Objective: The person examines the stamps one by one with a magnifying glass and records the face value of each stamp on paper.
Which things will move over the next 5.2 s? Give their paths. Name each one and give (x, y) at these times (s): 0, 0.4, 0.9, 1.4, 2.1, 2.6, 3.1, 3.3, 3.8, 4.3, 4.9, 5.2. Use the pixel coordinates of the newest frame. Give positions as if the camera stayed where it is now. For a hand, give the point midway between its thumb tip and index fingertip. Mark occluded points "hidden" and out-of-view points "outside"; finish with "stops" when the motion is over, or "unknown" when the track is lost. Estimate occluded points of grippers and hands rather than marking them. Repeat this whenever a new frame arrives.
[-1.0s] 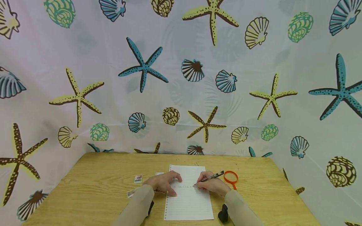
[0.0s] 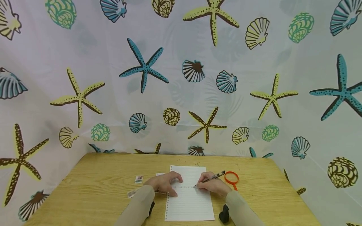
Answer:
black and clear pen: (210, 180) (210, 180) (210, 179) (210, 179) (212, 176) (206, 185) (208, 185) (208, 187) (210, 185) (216, 187) stops
right hand: (187, 177) (187, 177) (187, 177) (187, 177) (186, 170) (190, 171) (190, 168) (190, 169) (193, 169) (199, 173) stops

